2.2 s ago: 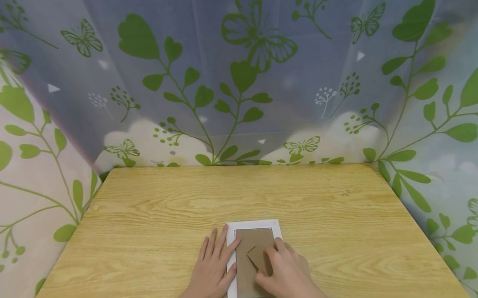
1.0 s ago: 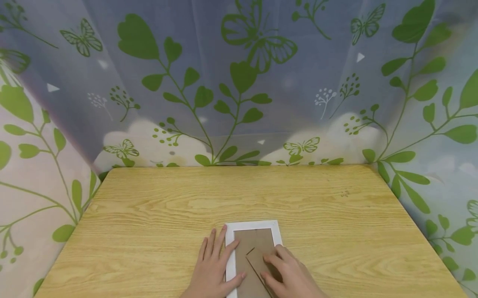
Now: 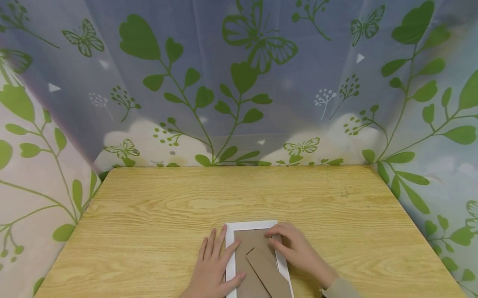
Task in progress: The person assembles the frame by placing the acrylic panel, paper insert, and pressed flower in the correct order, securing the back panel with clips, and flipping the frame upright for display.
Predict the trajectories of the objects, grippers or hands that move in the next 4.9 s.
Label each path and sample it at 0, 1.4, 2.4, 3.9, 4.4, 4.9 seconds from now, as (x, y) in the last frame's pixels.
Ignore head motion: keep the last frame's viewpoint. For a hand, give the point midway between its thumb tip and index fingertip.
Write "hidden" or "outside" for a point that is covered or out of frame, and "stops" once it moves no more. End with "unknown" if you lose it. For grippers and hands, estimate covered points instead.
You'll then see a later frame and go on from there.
right hand: (265, 233) (255, 224) (258, 224) (257, 224) (270, 223) (269, 229)

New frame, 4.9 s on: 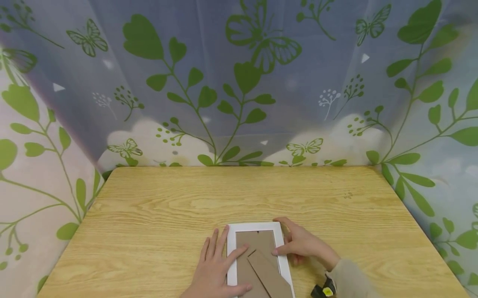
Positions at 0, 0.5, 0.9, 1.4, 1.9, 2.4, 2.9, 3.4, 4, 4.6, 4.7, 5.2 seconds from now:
right hand: (271, 230) (269, 231) (269, 232) (269, 230) (262, 263) (263, 263) (265, 260) (265, 255) (264, 254) stops

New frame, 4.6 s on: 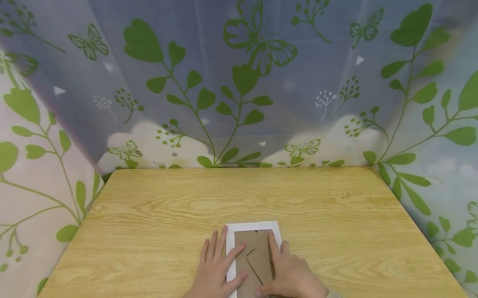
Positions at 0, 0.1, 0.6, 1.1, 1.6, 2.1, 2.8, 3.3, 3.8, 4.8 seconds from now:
white picture frame with brown backing: (256, 262) (256, 262) (256, 262) (254, 259) (252, 247) (251, 235) (249, 227) (253, 220) (260, 219) (270, 220)
left hand: (246, 252) (246, 252) (245, 250) (236, 243) (230, 230) (230, 217) (233, 204) (253, 196) (265, 194) (247, 205)
right hand: (261, 253) (261, 253) (260, 251) (267, 232) (269, 231) (270, 222) (265, 218) (260, 213) (261, 205) (272, 195)

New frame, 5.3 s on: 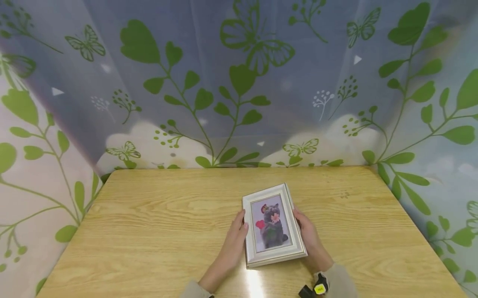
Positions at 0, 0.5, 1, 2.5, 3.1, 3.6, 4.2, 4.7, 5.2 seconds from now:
white picture frame with brown backing: (271, 223) (266, 224) (262, 217) (250, 197) (249, 195) (247, 198) (240, 196) stops
left hand: (245, 212) (243, 213) (237, 210) (227, 196) (226, 194) (228, 186) (240, 184) stops
right hand: (287, 203) (285, 207) (285, 202) (275, 190) (274, 192) (262, 208) (243, 220) (251, 212) (248, 197)

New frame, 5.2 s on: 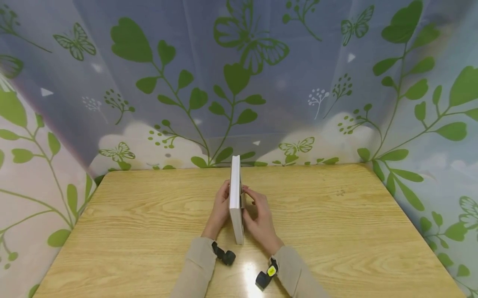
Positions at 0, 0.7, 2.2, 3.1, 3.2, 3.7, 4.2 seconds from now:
white picture frame with brown backing: (237, 199) (237, 199) (252, 201) (251, 195) stops
left hand: (239, 184) (239, 185) (232, 191) (229, 204) stops
right hand: (245, 197) (259, 200) unknown

